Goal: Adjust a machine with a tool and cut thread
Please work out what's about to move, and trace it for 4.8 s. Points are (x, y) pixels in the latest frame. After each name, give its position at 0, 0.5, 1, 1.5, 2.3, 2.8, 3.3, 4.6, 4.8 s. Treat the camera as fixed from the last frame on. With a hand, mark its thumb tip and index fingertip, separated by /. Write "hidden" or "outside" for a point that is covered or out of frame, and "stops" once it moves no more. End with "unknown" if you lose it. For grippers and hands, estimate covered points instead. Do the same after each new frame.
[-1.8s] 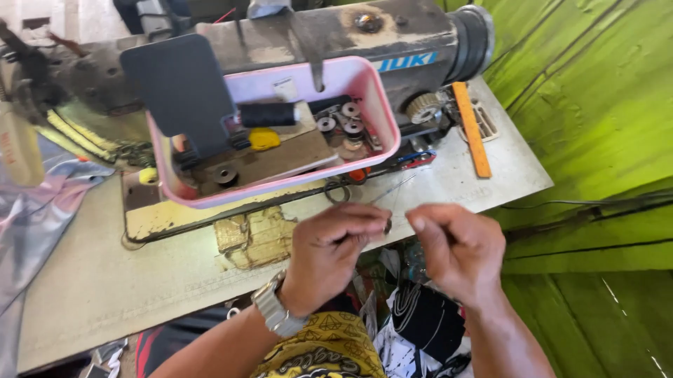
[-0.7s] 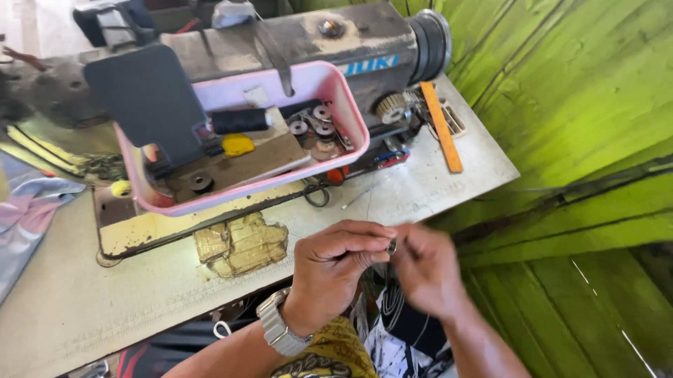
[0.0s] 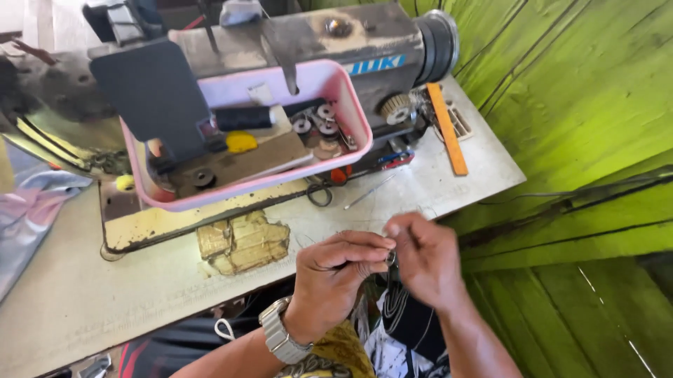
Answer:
small metal bobbin with black thread: (391, 257) (370, 239) (368, 252) (367, 265) (334, 228) (355, 234) (390, 222) (432, 75) (424, 81)
thin metal rod tool: (367, 194) (367, 194) (367, 194) (367, 194) (370, 195) (379, 236) hidden hidden hidden
left hand: (387, 264)/(388, 255) (365, 244)/(369, 238) (370, 245)/(374, 241) (370, 269)/(369, 267) (334, 228)/(336, 216) (354, 239)/(355, 222) (389, 225)/(389, 211) (412, 124)/(425, 127) (412, 138)/(422, 146)
right hand: (393, 228)/(385, 234) (362, 273)/(365, 287) (397, 260)/(381, 258) (389, 261)/(377, 271) (378, 191)/(377, 188) (393, 237)/(393, 244) (395, 230)/(387, 230) (446, 66)/(439, 69) (440, 68)/(431, 77)

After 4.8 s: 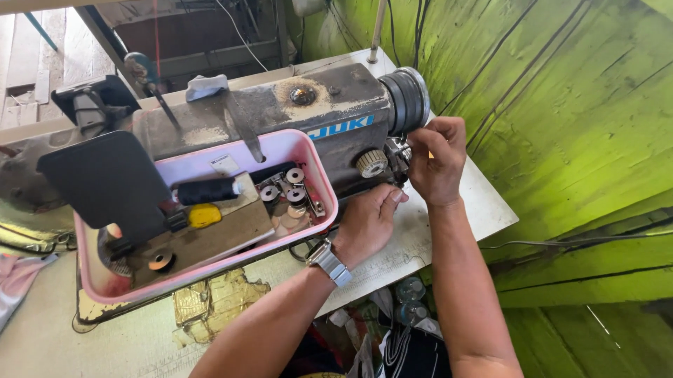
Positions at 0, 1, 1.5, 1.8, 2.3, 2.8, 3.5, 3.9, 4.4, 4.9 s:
left hand: (398, 190)/(408, 196) (390, 202)/(401, 211) stops

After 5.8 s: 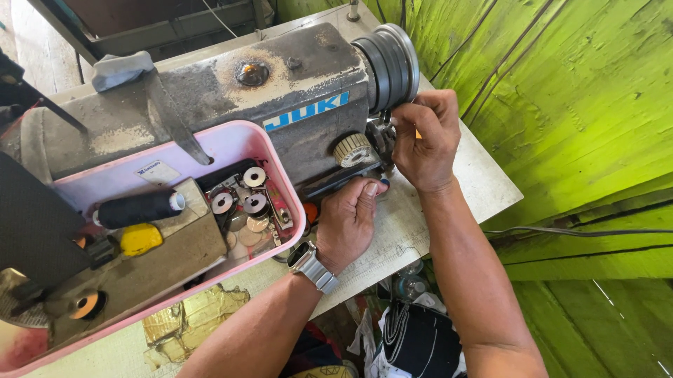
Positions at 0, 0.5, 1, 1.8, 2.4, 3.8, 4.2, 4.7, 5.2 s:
left hand: (370, 183)/(385, 190) (371, 184)/(385, 189) (371, 184)/(384, 191) (369, 185)/(384, 191) (380, 189)/(389, 192) (372, 195)/(383, 168) stops

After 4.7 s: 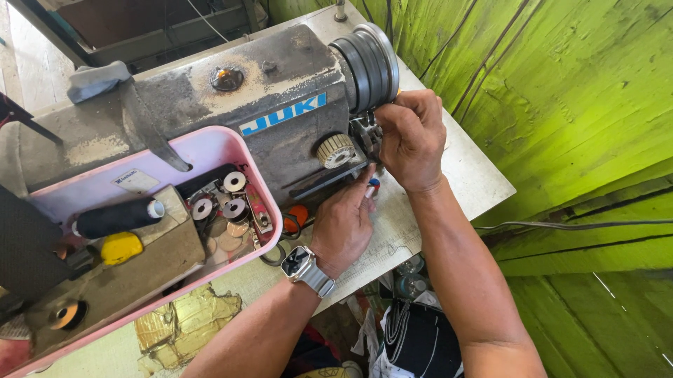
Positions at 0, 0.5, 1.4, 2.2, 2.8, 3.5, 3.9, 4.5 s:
small metal bobbin with black thread: (371, 118) (369, 118) (371, 116) (438, 160) (446, 123) (381, 112) (381, 115) (380, 119)
thin metal rod tool: hidden hidden hidden (425, 162) (430, 123) (390, 119) (374, 117) (372, 122)
left hand: (367, 193)/(374, 166) (365, 190)/(372, 165) (372, 228)/(383, 188) (390, 282)/(392, 215) (427, 159)/(449, 168) (386, 170)/(402, 186) (380, 185)/(399, 202) (389, 210)/(409, 228)
right hand: (384, 105)/(377, 118) (383, 105)/(375, 119) (391, 105)/(381, 112) (451, 151)/(457, 155) (464, 115)/(465, 119) (393, 101)/(390, 111) (399, 104)/(390, 119) (398, 107)/(389, 122)

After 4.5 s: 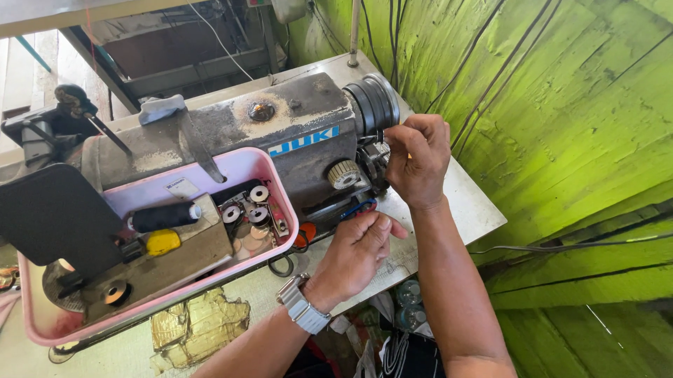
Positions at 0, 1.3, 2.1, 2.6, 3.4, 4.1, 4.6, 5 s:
left hand: (385, 216)/(403, 234) (381, 212)/(393, 219) (382, 218)/(396, 225) (379, 216)/(394, 223) (377, 218)/(392, 225) stops

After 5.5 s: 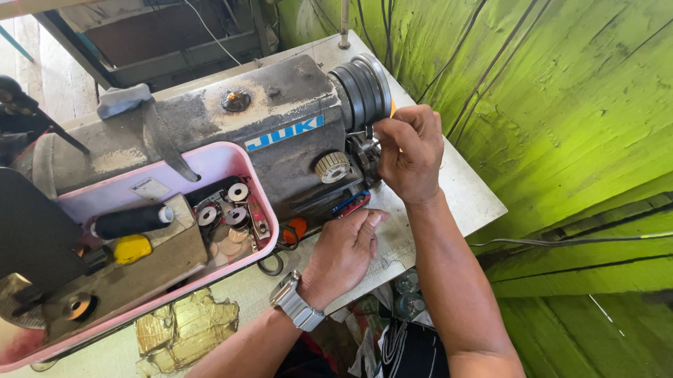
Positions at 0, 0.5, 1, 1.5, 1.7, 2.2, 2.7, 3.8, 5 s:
small metal bobbin with black thread: (369, 131) (370, 131) (370, 131) (372, 130) (371, 149) (431, 150) (434, 144) hidden (145, 191)
thin metal rod tool: (363, 132) (363, 132) (362, 132) (364, 131) (384, 136) (437, 149) (442, 143) hidden (347, 179)
left hand: (375, 213)/(388, 218) (374, 213)/(389, 218) (376, 209)/(388, 217) (374, 213)/(386, 226) (366, 254)/(382, 245) (205, 333)/(235, 322) (327, 296)/(331, 238) (364, 206)/(371, 197) (159, 202)/(147, 183)
right hand: (384, 121)/(375, 133) (385, 120)/(376, 134) (384, 119)/(376, 134) (388, 120)/(378, 133) (387, 141)/(378, 144) (444, 143)/(444, 144) (453, 135)/(452, 137) (391, 176)/(385, 182) (344, 182)/(340, 170)

